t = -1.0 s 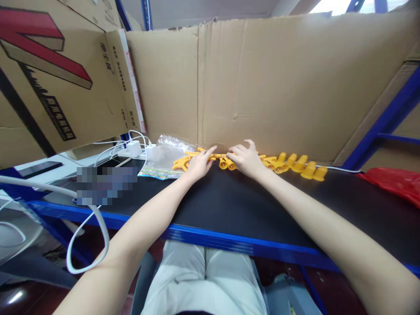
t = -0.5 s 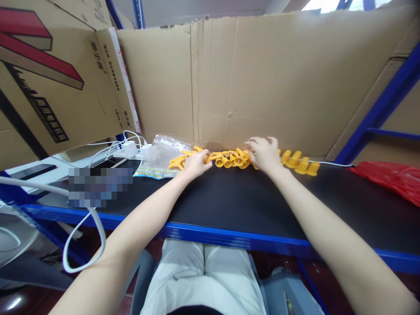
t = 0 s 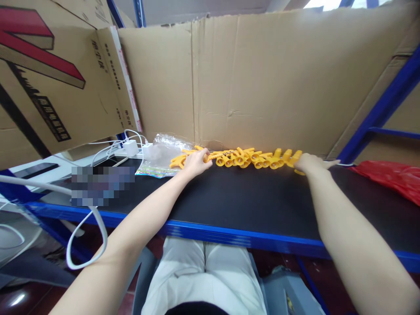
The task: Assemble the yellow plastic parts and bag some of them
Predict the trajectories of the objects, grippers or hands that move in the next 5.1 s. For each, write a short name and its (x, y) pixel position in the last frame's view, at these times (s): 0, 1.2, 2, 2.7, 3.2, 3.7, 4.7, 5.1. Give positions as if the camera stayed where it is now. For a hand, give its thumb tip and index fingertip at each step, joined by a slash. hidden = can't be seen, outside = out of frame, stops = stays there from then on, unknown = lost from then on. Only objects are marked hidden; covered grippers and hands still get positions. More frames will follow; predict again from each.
yellow plastic sleeve: hidden (241, 169) (235, 163) (231, 163) stops
left hand: (210, 161)/(209, 155) (207, 167)/(209, 161) (210, 167)/(212, 161) (210, 167)/(211, 162) (210, 167)/(211, 161) (210, 167)/(211, 161) (216, 168)/(211, 162) (215, 169)/(211, 162)
right hand: (294, 163)/(298, 161) (244, 173)/(246, 169) (238, 167)/(239, 160) (238, 168)/(237, 160) (236, 158)/(236, 162) (236, 156)/(236, 167) (236, 161)/(234, 159) (235, 164)/(235, 164)

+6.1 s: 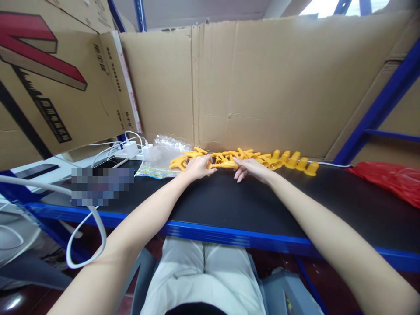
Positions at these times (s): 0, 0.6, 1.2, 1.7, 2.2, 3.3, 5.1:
yellow T-handle corkscrew: (213, 165) (213, 165) (228, 143) (225, 153) (225, 153) hidden hidden
yellow plastic sleeve: (230, 164) (228, 164) (244, 144) (235, 157) (234, 156) hidden hidden
yellow T-handle corkscrew: hidden hidden hidden hidden hidden (194, 149) (208, 158)
yellow plastic sleeve: (312, 169) (312, 169) (312, 169) (312, 169) (312, 169) hidden (273, 160)
left hand: (215, 170)/(211, 163) (214, 170)/(210, 163) (209, 163)/(207, 159) (202, 169)/(203, 166) (202, 169)/(203, 166) (201, 163)/(198, 152) (211, 161)/(209, 160)
right hand: (234, 157)/(234, 170) (233, 163)/(231, 165) (241, 146)/(247, 143) (231, 158)/(232, 154) (232, 154)/(233, 155) unknown

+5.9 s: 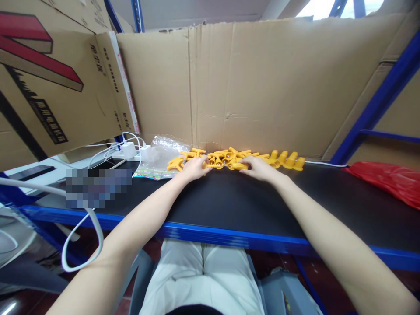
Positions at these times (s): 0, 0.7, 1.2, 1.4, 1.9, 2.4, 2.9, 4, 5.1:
yellow plastic sleeve: (240, 166) (232, 167) (230, 166) (231, 166) (230, 163) (229, 165) (230, 163) (230, 166) (234, 164)
right hand: (240, 170)/(237, 166) (232, 170)/(228, 165) (233, 167)/(232, 166) (234, 158)/(233, 165) (235, 158)/(238, 167) (234, 163)/(234, 165) (233, 167)/(233, 160) (230, 170)/(227, 165) (228, 168)/(230, 167)

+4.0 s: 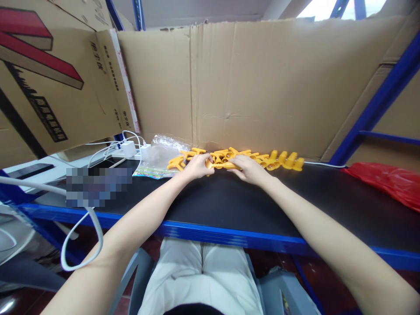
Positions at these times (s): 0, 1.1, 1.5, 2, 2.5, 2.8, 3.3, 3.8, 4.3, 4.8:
yellow T-handle corkscrew: (211, 165) (214, 165) (214, 165) (215, 166) (216, 165) (215, 165) (218, 160) (260, 145) (253, 158) hidden
yellow plastic sleeve: (230, 165) (234, 163) (235, 164) (236, 166) (234, 166) (235, 165) (236, 159) (276, 149) (265, 161) hidden
left hand: (211, 169)/(212, 163) (212, 168)/(213, 162) (212, 169)/(214, 163) (214, 169)/(215, 163) (217, 170)/(216, 164) (216, 170)/(215, 164) (220, 165)/(216, 149) (211, 167)/(213, 163) (210, 167)/(211, 166) (178, 170)/(184, 165)
right hand: (229, 170)/(227, 165) (228, 168)/(230, 167) (228, 166)/(233, 169) (230, 165)/(239, 170) (231, 161)/(235, 167) (230, 163)/(237, 168) (237, 155)/(238, 159) (271, 146)/(272, 148) (259, 166)/(258, 153) (258, 167)/(257, 154)

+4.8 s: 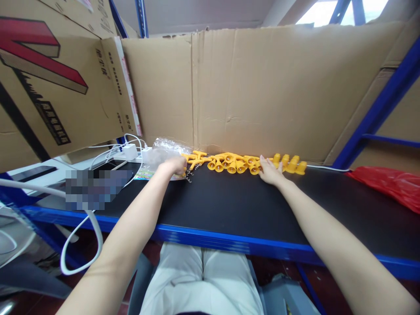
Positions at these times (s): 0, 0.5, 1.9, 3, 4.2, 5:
yellow T-handle corkscrew: (183, 168) (184, 168) (210, 173) (213, 174) (208, 166) (210, 171)
yellow plastic sleeve: (301, 168) (301, 168) (297, 161) hidden (246, 154) (240, 171)
left hand: (179, 173)/(185, 168) (179, 172)/(185, 167) (210, 175)/(210, 175) (210, 177)/(209, 176) (209, 168)/(207, 168) (210, 173)/(207, 171)
right hand: (259, 170)/(258, 157) (260, 169)/(260, 155) (296, 165)/(298, 155) unknown

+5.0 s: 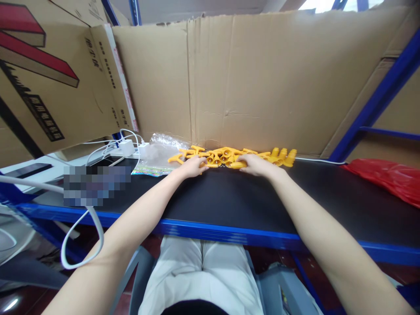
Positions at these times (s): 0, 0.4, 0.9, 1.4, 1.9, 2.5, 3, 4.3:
yellow plastic sleeve: (238, 164) (229, 164) (227, 165) stops
right hand: (240, 169)/(237, 166) (230, 169)/(224, 165) (229, 172)/(225, 161) (230, 158)/(230, 163) (231, 155)/(232, 171) (229, 160)/(231, 169) (229, 167)/(230, 164) (229, 160)/(229, 165)

